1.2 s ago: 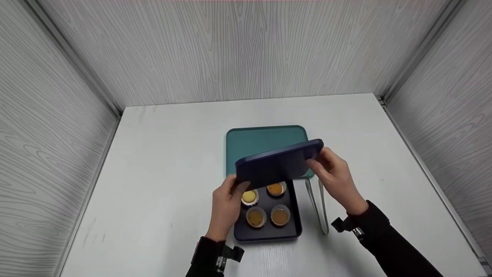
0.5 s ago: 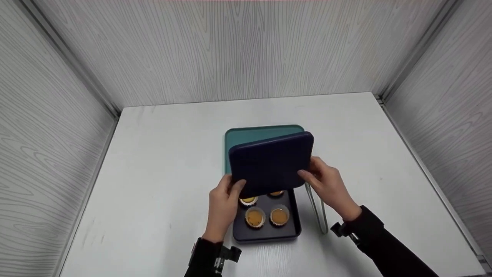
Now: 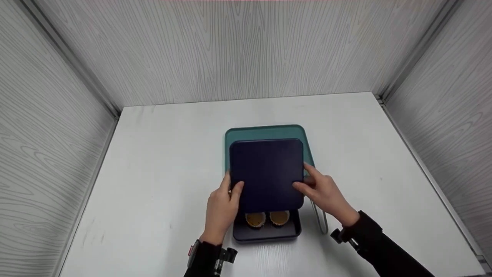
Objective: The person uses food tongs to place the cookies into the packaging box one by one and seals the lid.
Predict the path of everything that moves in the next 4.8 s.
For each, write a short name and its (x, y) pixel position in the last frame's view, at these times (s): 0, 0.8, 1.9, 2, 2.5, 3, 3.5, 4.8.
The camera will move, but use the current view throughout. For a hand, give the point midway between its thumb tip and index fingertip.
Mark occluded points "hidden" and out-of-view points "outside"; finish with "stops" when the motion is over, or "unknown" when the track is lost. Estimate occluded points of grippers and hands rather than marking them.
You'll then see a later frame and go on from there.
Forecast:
dark blue square box lid: (267, 175) (268, 196) (268, 207) (268, 207) (271, 205) stops
left hand: (233, 172) (236, 191) (236, 202) (236, 202) (237, 198) (238, 195) (237, 193) (258, 184)
right hand: (295, 170) (288, 185) (288, 197) (289, 197) (294, 193) (293, 189) (295, 188) (274, 182)

